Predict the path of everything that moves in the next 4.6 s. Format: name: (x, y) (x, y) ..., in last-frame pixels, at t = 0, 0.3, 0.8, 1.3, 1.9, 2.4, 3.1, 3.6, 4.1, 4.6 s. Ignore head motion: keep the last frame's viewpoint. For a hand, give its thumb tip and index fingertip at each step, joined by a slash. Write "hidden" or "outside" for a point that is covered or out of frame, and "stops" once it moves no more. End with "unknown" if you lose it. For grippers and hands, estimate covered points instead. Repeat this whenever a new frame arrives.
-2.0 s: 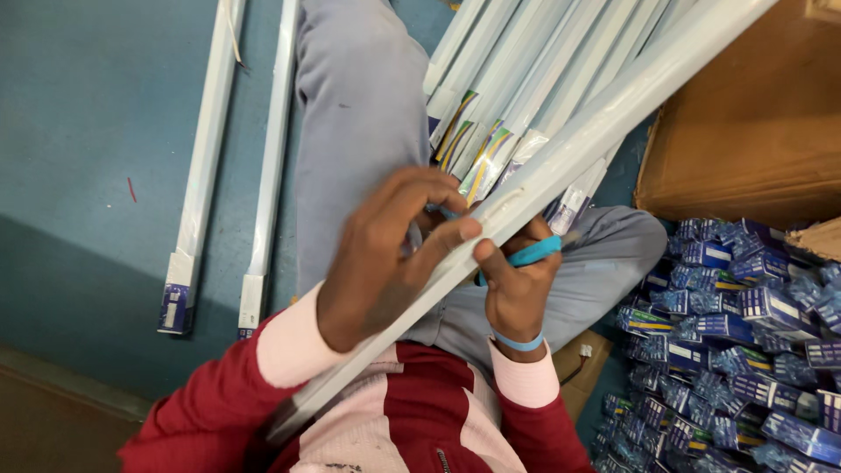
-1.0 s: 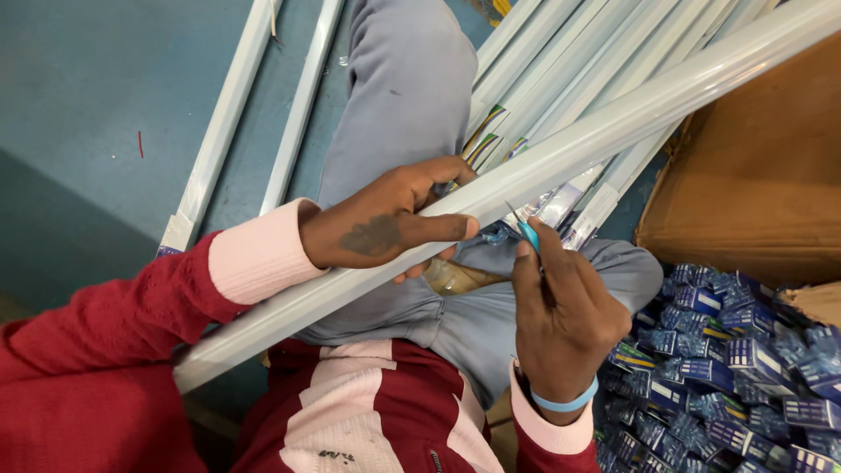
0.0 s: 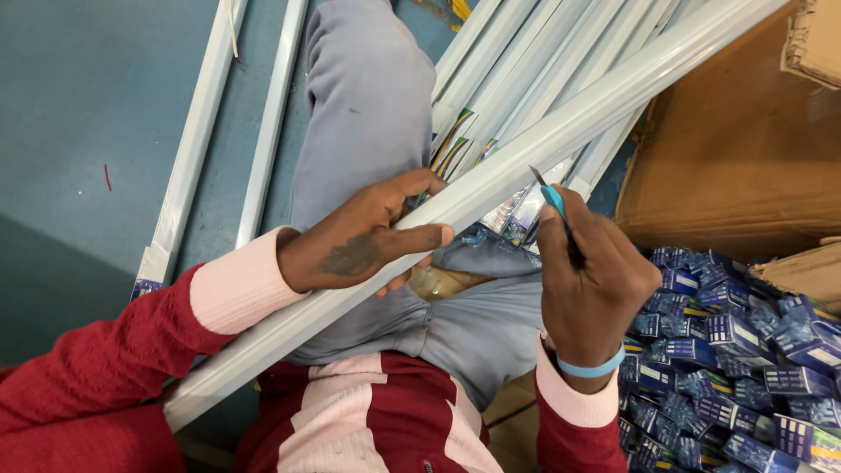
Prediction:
blue utility knife: (555, 204) (546, 197) (537, 214) (550, 180) (574, 199) (549, 204) (583, 199) (511, 237) (471, 309) (634, 54)
white tube light in plastic wrap: (493, 184) (491, 181) (487, 186) (488, 184) (491, 185) (491, 186) (491, 184) (475, 183) (437, 154) (578, 73)
left hand: (453, 235)/(456, 219) (450, 235)/(454, 219) (452, 234)/(457, 221) (449, 238)/(458, 219) (454, 235)/(458, 223) (455, 235)/(460, 221) (455, 235)/(456, 222) (451, 229)/(457, 212) (509, 69)/(510, 66) (504, 271)/(486, 164)
right hand: (548, 204)/(558, 186) (539, 203)/(548, 182) (530, 208)/(517, 187) (545, 164)/(526, 164) (573, 181)/(552, 185) (563, 186)/(523, 191) (545, 197)/(571, 174) (491, 198)/(495, 186) (419, 299)/(443, 230) (598, 37)/(593, 32)

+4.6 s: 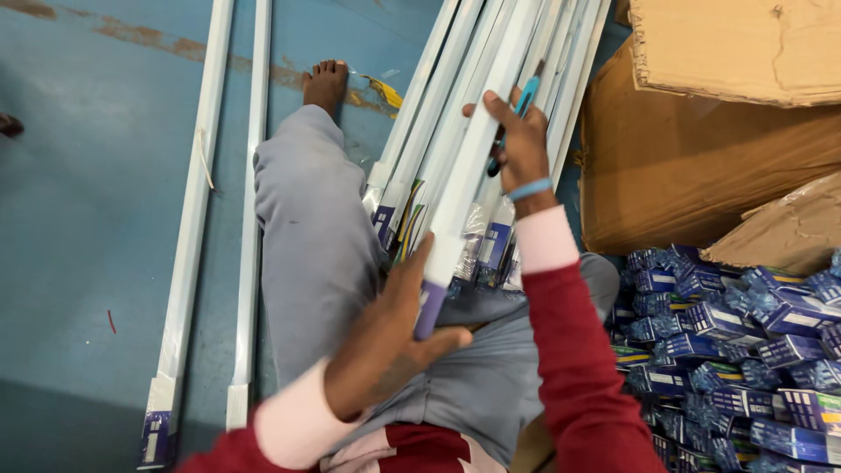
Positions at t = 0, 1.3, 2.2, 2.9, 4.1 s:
blue utility knife: (524, 102) (444, 165) (484, 261) (472, 274) (432, 273)
white tube light in plastic wrap: (484, 129) (440, 100) hidden hidden hidden
white tube light in plastic wrap: (254, 177) (254, 158) (429, 229) (407, 252) (366, 256)
left hand: (457, 317)/(415, 228) (267, 302)/(251, 288) (423, 314)/(398, 231) (397, 275)/(417, 240) (376, 280)/(387, 231)
right hand: (489, 98)/(487, 94) (422, 167)/(435, 175) (433, 261)/(419, 229) (478, 287)/(478, 259) (443, 283)/(435, 261)

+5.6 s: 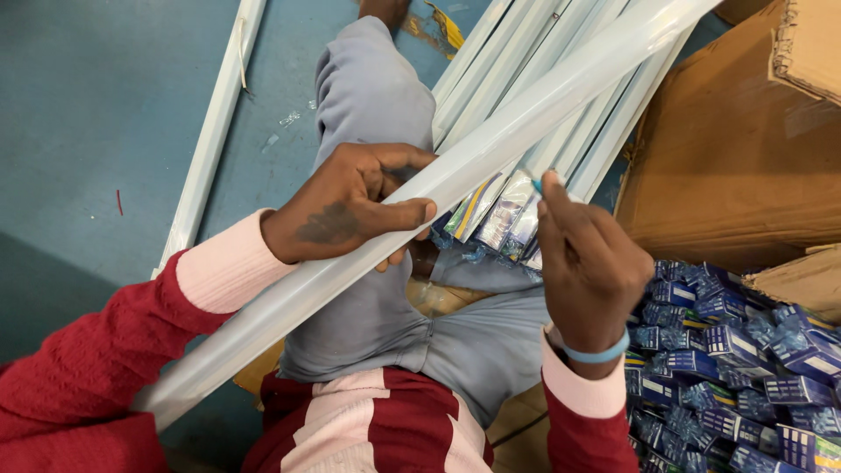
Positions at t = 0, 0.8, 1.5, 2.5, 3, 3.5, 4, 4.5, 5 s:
blue utility knife: (537, 185) (505, 193) (543, 150) (521, 169) (551, 140) (552, 163) (544, 168) (519, 213) (521, 203)
right hand: (543, 201)/(552, 173) (503, 193)/(499, 185) (549, 139)/(554, 142) (529, 163)/(527, 159) (585, 132)/(572, 129) (558, 169)/(572, 154) (550, 176)/(562, 166) (521, 223)/(536, 206) (510, 203)/(521, 201)

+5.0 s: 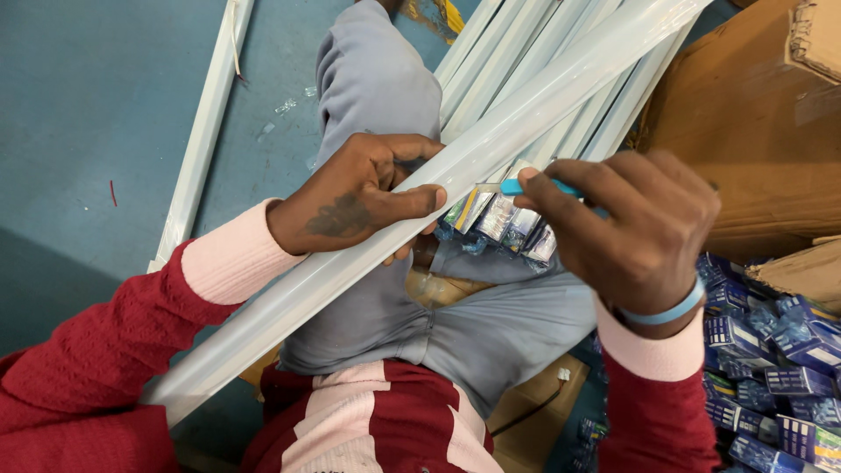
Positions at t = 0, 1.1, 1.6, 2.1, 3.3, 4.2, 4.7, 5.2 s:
blue utility knife: (532, 188) (524, 212) (555, 189) (566, 210) (573, 200) (619, 234) (571, 151) (487, 217)
white tube light in plastic wrap: (453, 171) (462, 177) (462, 179) (472, 179) (486, 190) (475, 189) (495, 170) (511, 116)
left hand: (442, 196)/(462, 172) (454, 199)/(477, 190) (452, 194)/(480, 168) (453, 205)/(481, 181) (465, 216)/(499, 189) (462, 206)/(490, 184) (487, 200)/(505, 174) (568, 76)/(551, 24)
right hand: (520, 188)/(532, 186) (511, 184)/(513, 173) (518, 169)/(549, 139) (529, 166)/(543, 152) (539, 152)/(534, 149) (587, 202)/(599, 191) (549, 121)/(531, 148) (445, 204)/(491, 168)

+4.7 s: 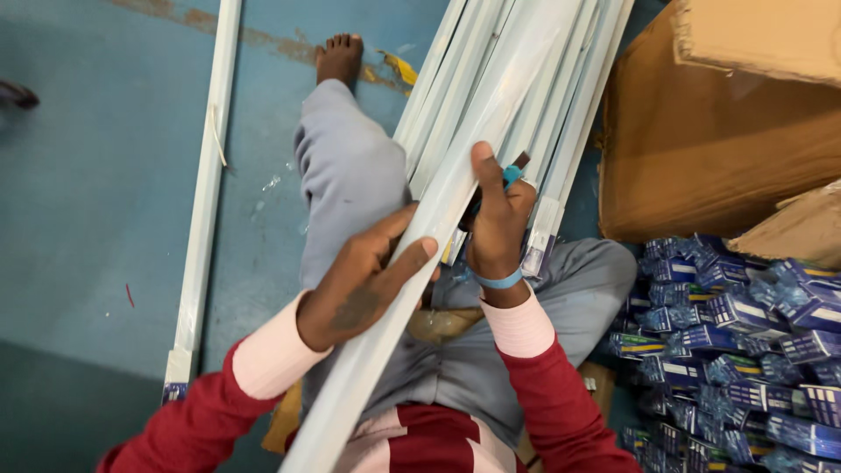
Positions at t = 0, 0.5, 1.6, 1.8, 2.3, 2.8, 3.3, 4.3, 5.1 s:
blue utility knife: (507, 177) (450, 251) (495, 211) (544, 244) (559, 138) (517, 229) (455, 285) (455, 263) (511, 271)
white tube light in plastic wrap: (440, 210) (445, 159) hidden hidden hidden hidden hidden hidden hidden
white tube light with dangling wire: (208, 177) (208, 177) (219, 130) (231, 145) (228, 148) (466, 198) (448, 249) (423, 230) (422, 231)
left hand: (432, 242)/(448, 213) (476, 120)/(457, 76) (227, 276)/(176, 271) (237, 281)/(208, 279) (246, 313)/(236, 286) (403, 343)/(369, 242) (434, 302)/(430, 218) (419, 268)/(431, 214) (415, 272)/(428, 215)
right hand: (480, 156)/(472, 181) (406, 248)/(446, 204) (472, 214)/(479, 207) (514, 239)/(514, 233) (501, 134)/(504, 105) (450, 223)/(457, 168) (401, 287)/(431, 246) (452, 276)/(457, 245) (505, 274)/(511, 244)

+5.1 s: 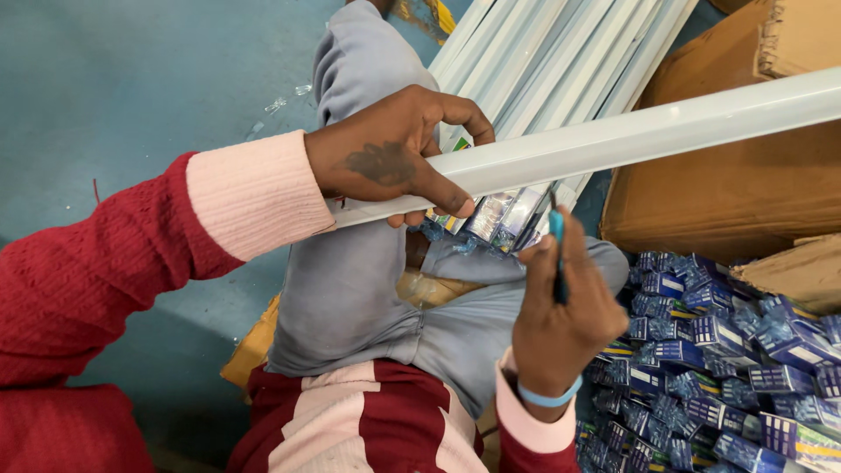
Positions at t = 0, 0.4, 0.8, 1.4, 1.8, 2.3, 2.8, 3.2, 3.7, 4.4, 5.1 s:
blue utility knife: (557, 236) (557, 215) (579, 245) (516, 198) (517, 201) (530, 198) (581, 190) (584, 203) (518, 216) (515, 217) (587, 203)
right hand: (550, 239)/(565, 209) (554, 218)/(569, 186) (566, 248)/(591, 219) (523, 211)/(516, 179) (526, 213)/(517, 180) (531, 205)/(528, 176) (583, 210)/(591, 176) (587, 214)/(591, 189) (521, 225)/(521, 195) (522, 227)/(516, 194) (582, 207)/(593, 182)

